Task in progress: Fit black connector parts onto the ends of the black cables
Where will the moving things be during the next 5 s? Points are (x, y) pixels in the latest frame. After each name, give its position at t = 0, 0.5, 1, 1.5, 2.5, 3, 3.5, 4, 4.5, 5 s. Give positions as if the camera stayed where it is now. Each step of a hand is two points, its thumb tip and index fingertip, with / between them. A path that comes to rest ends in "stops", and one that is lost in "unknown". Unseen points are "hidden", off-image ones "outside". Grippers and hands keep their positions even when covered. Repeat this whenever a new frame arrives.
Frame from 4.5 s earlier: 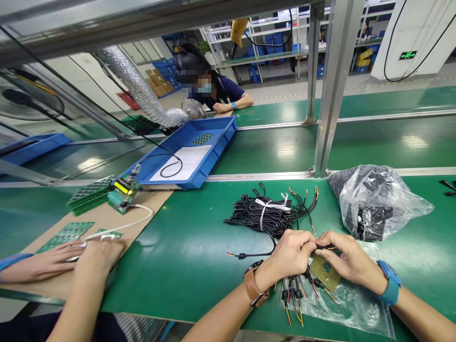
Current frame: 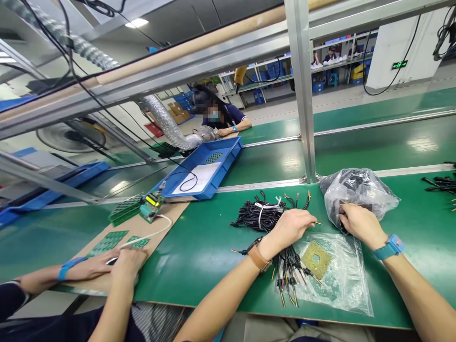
black cable with wire ends: (311, 222) (304, 244) (308, 247) (307, 243) (310, 238) (306, 233) (303, 229) (304, 228) (305, 230) (305, 232)
small black connector: hidden hidden (339, 209) (312, 248) (317, 230) (322, 221) (318, 222) (316, 222) (311, 228) (310, 230)
left hand: (313, 223)/(315, 225) (303, 244)/(307, 248) (308, 245)/(309, 252) (302, 244)/(304, 252) (306, 244)/(307, 249) (304, 234)/(311, 234) (301, 231)/(307, 231) (301, 230)/(306, 231) (305, 234)/(309, 235) (305, 235)/(307, 236)
right hand: (343, 214)/(344, 217) (344, 214)/(345, 216) (338, 214)/(342, 215) (312, 250)/(316, 254) (316, 230)/(320, 236) (321, 222)/(321, 223) (317, 220)/(318, 222) (316, 221)/(315, 223) (311, 228)/(311, 230) (310, 231)/(310, 232)

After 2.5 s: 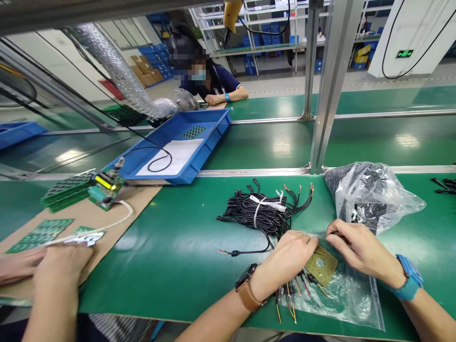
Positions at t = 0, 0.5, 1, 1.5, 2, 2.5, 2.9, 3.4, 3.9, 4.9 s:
small black connector: (328, 235) (332, 224) (330, 226) (328, 226) (322, 233) (319, 234) (318, 233) (314, 237) stops
left hand: (309, 246)/(310, 252) (310, 238)/(318, 237) (309, 235)/(315, 235) (309, 234)/(314, 234) (314, 239)/(318, 240) (313, 240)/(315, 240) (307, 235)/(309, 239) (306, 235)/(309, 244) (309, 236)/(312, 240) (308, 236)/(311, 241)
right hand: (329, 236)/(331, 242) (333, 226)/(329, 225) (331, 225)/(328, 224) (331, 226)/(325, 226) (325, 236)/(320, 235) (321, 237)/(318, 236) (321, 236)/(317, 233) (318, 241)/(315, 243) stops

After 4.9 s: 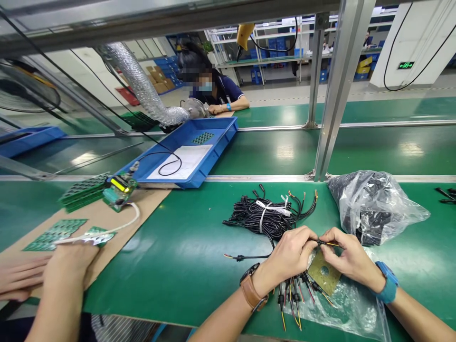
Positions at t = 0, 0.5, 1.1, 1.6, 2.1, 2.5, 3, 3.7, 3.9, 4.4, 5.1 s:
black cable with wire ends: hidden hidden hidden hidden hidden hidden hidden hidden (304, 206) (321, 254) (318, 252)
left hand: (314, 243)/(316, 248) (314, 241)/(316, 247) (312, 241)/(313, 249) (313, 240)/(316, 245) (314, 240)/(316, 245) (313, 241)/(314, 250) (313, 240)/(315, 249) (314, 228)/(317, 226) (309, 219)/(313, 217) (324, 261)/(324, 261) (319, 253)/(318, 258)
right hand: (323, 246)/(322, 248) (322, 246)/(318, 247) (320, 247)/(316, 248) (323, 246)/(319, 243) (322, 245)/(320, 244) (320, 248)/(318, 248) (319, 248)/(317, 248) (355, 219)/(355, 223) (353, 219)/(353, 221) (352, 222)/(352, 223) (359, 225)/(358, 228)

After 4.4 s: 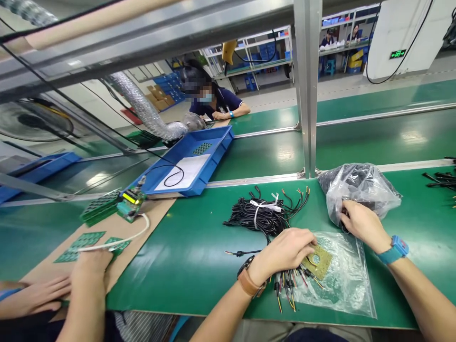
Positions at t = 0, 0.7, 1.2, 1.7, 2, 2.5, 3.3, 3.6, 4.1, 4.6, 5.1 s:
black cable with wire ends: (311, 244) (308, 242) (307, 246) (309, 246) (309, 245) (310, 241) (305, 238) (306, 237) (306, 233) (306, 236) (303, 231)
small black connector: hidden hidden hidden (345, 205) (326, 222) (322, 224) (317, 231) (316, 233) (315, 230) (310, 235) (309, 231)
left hand: (313, 249)/(314, 250) (309, 244)/(309, 248) (301, 244)/(304, 252) (304, 245)/(304, 251) (305, 244)/(305, 251) (308, 242)/(309, 246) (307, 235)/(310, 241) (309, 235)/(311, 241) (311, 239)/(311, 236) (305, 235)/(306, 241) (304, 232)/(306, 235)
right hand: (341, 213)/(342, 214) (349, 215)/(348, 219) (345, 217)/(349, 223) (344, 211)/(349, 217) (327, 224)/(327, 229) (324, 226)/(319, 225) (316, 232)/(313, 231) (316, 235)/(313, 234) (318, 233)/(313, 234) (314, 238)/(310, 240) (314, 234)/(313, 234)

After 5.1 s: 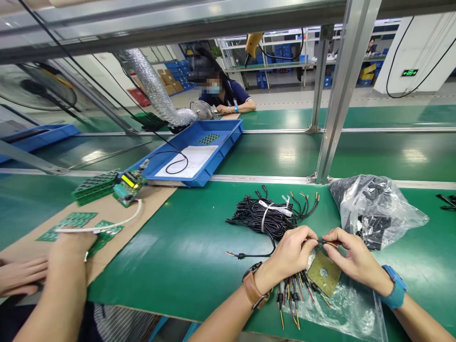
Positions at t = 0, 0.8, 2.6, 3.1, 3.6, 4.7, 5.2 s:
black cable with wire ends: (313, 240) (314, 240) (313, 231) (313, 233) (314, 235) (303, 255) hidden
small black connector: (320, 241) (320, 240) (316, 232) (317, 234) (318, 236) hidden hidden
right hand: (326, 245)/(324, 245) (324, 246)/(322, 247) (312, 238)/(312, 234) (313, 239)/(321, 241) (316, 243)/(316, 237) (358, 220)/(363, 232) (354, 225)/(355, 233)

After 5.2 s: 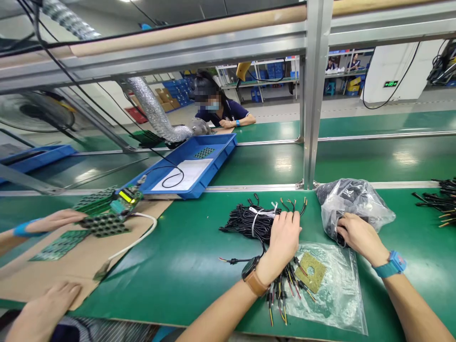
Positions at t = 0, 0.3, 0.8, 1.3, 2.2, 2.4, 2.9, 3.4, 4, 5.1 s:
black cable with wire ends: (293, 210) (302, 229) (305, 228) (304, 258) (304, 258) (304, 257) (306, 257) (309, 240) (316, 238) (314, 238)
small black connector: hidden hidden (337, 217) (333, 241) (315, 252) (314, 250) (321, 241) (326, 224) (324, 236) (321, 235)
left hand: (297, 225)/(299, 220) (300, 231)/(306, 229) (305, 230)/(307, 234) (303, 255)/(304, 260) (296, 257)/(296, 262) (299, 256)/(297, 262) (304, 257)/(301, 259) (317, 247)/(320, 243) (319, 237)/(320, 243) (316, 238)/(318, 244)
right hand: (338, 226)/(341, 234) (339, 228)/(339, 232) (339, 221)/(336, 224) (329, 245)/(337, 255) (316, 254)/(324, 262) (316, 252)/(326, 262) (319, 242)/(323, 250) (330, 227)/(323, 225) (325, 237)/(322, 237) (325, 237)/(318, 238)

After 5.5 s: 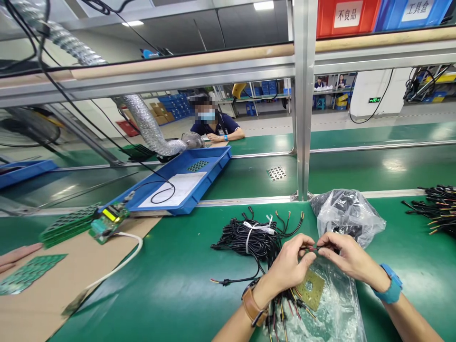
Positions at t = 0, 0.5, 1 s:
left hand: (311, 254)/(313, 250) (305, 249)/(306, 255) (303, 254)/(306, 262)
right hand: (319, 250)/(320, 251) (315, 249)/(314, 253) (313, 252)/(313, 260)

